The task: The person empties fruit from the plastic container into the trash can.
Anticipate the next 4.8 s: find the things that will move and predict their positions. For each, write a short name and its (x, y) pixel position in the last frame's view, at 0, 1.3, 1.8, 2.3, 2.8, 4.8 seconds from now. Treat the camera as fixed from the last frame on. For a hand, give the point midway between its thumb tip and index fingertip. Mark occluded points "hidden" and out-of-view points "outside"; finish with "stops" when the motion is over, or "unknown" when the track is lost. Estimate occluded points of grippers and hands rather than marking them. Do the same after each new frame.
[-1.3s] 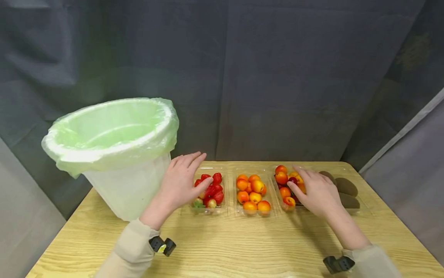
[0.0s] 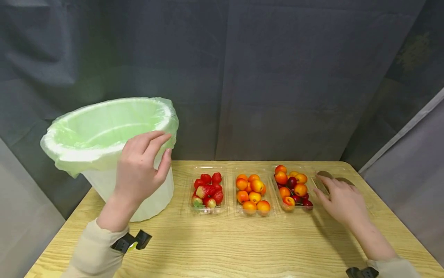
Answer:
left hand: (176, 142) (99, 128) (83, 130) (73, 132) (70, 134) unknown
right hand: (319, 181) (338, 186) (346, 187) (358, 186) (366, 190) (366, 200)

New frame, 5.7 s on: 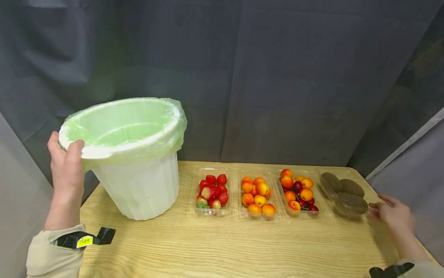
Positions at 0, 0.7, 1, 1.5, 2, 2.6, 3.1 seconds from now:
clear plastic kiwi container: (345, 195) (338, 181) (334, 176) (326, 169) (313, 162) (298, 155) (286, 148)
right hand: (383, 195) (375, 180) (371, 174) (361, 166) (350, 157) (335, 148) (323, 140)

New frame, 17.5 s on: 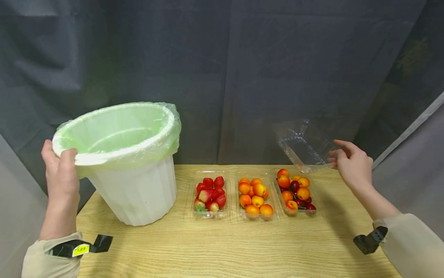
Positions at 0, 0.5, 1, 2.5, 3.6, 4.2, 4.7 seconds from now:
clear plastic kiwi container: (305, 147) (323, 156) (334, 164) (346, 195) stops
right hand: (340, 144) (358, 156) (369, 167) (381, 193) (382, 196) (382, 188) (361, 181)

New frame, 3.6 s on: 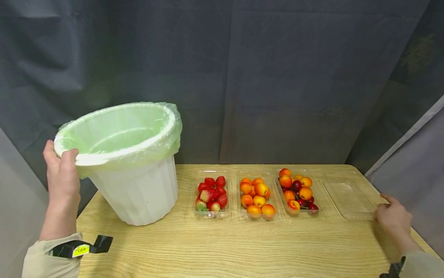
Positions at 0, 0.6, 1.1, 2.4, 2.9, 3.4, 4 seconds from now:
right hand: (386, 196) (385, 188) (364, 181) (326, 192) (325, 197) (324, 197) (325, 193)

